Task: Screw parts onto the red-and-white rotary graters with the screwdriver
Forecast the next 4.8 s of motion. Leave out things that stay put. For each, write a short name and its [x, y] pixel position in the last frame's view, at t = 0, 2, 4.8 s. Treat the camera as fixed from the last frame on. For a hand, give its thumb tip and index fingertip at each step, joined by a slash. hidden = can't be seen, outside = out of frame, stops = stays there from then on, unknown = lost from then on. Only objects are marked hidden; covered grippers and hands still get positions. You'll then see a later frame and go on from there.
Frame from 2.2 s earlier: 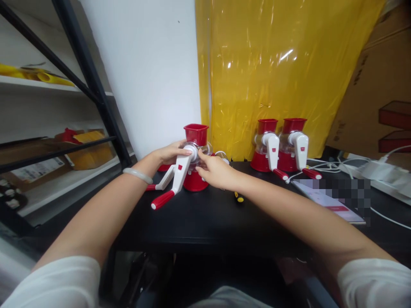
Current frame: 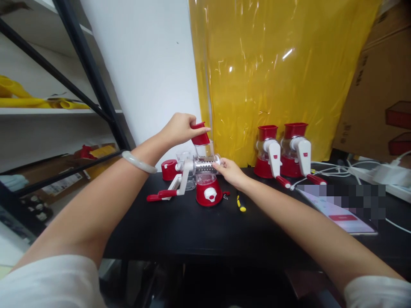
red food pusher: [200, 134] hidden [209, 172]
metal grating drum: [206, 164] [204, 165] [225, 135]
clear plastic grater housing: [205, 163] [203, 161] [224, 132]
red grater base with white knob: [209, 192] [209, 188] [226, 168]
right hand: [208, 163]/[212, 166] [211, 168]/[215, 174] [223, 139]/[229, 136]

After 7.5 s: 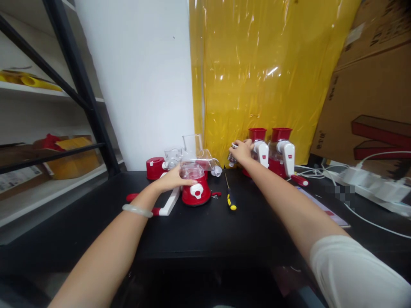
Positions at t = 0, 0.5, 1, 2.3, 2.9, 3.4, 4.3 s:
metal grating drum: [232, 157] [227, 167] stops
clear plastic grater housing: [194, 157] [197, 158] [197, 159] [195, 160] [233, 158] [248, 168] [246, 171]
red grater base with white knob: [196, 191] [195, 194] [196, 194] [196, 195] [197, 191] [191, 172] [139, 181]
left hand: [197, 182]/[195, 163] [197, 189]/[199, 168] [195, 190]/[198, 175] [191, 190]/[184, 195] [197, 189]/[193, 166] [191, 167]/[184, 154] [137, 181]/[142, 168]
right hand: [231, 148]/[233, 146] [217, 158]/[222, 155] [225, 159]/[228, 158] [188, 150]/[186, 139] [227, 143]/[223, 125] [245, 163]/[236, 148] [246, 164]/[236, 153]

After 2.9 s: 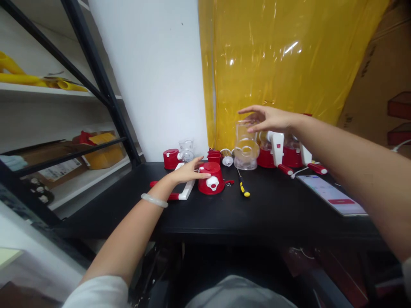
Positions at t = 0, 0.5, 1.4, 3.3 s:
clear plastic grater housing: [246, 146] [263, 156] [258, 160] [255, 158]
red grater base with white knob: [211, 179] [205, 161] [158, 169] [161, 170]
left hand: [211, 177]/[205, 156] [205, 156]/[197, 145] [157, 170]/[159, 159] [171, 164]/[161, 150]
right hand: [240, 131]/[234, 113] [257, 151]/[248, 137] [259, 152]/[248, 142] [247, 150]/[245, 140]

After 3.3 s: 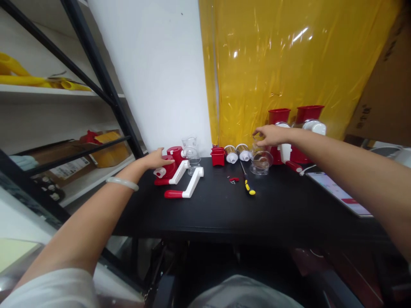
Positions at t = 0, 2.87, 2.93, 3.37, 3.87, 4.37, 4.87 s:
white crank handle with red grip: [191, 185] [211, 155] [207, 151] [203, 154] [202, 166] [206, 172] [207, 173]
black and yellow screwdriver: [248, 186] [248, 186] [248, 186] [254, 172] [261, 161] [268, 150] [267, 151]
left hand: [175, 162]/[164, 148] [214, 162]/[209, 153] [213, 162]/[208, 152] [214, 154]/[205, 154] [211, 162]/[208, 155] [213, 169]/[214, 161] [213, 170]/[214, 164]
right hand: [252, 146]/[250, 136] [235, 159]/[241, 152] [235, 178]/[239, 165] [256, 179]/[255, 171] unknown

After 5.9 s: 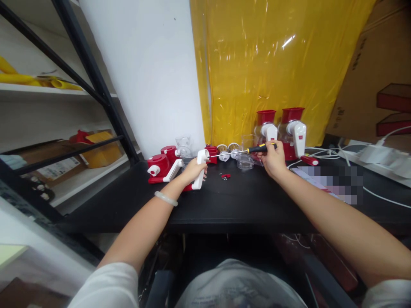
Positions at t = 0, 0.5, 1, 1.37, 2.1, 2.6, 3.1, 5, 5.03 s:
left hand: [206, 169]/[206, 165] [207, 168]/[206, 165] [206, 170]/[207, 163] [205, 169]/[207, 161] [209, 164]/[209, 162] [209, 168]/[212, 164] [207, 170]/[211, 165] [217, 157]/[211, 159] [216, 156]/[210, 159]
right hand: [265, 137]/[271, 142] [265, 136]/[270, 142] [262, 141]/[266, 142] [259, 139]/[261, 147] [263, 140]/[263, 148] [266, 146]/[264, 147] [262, 143]/[262, 150] unknown

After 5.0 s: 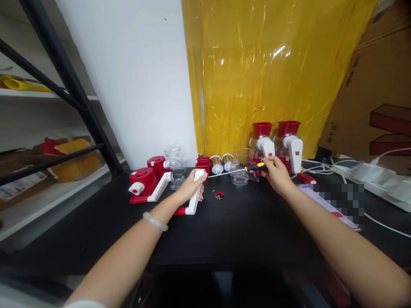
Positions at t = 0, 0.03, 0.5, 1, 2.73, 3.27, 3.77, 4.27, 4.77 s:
left hand: [211, 173]/[204, 174] [210, 172]/[204, 174] [205, 168]/[201, 172] [205, 168]/[200, 172] [203, 167]/[200, 174] [204, 169]/[200, 170] [203, 169]/[201, 171] [203, 167]/[199, 170] [207, 170]/[200, 170]

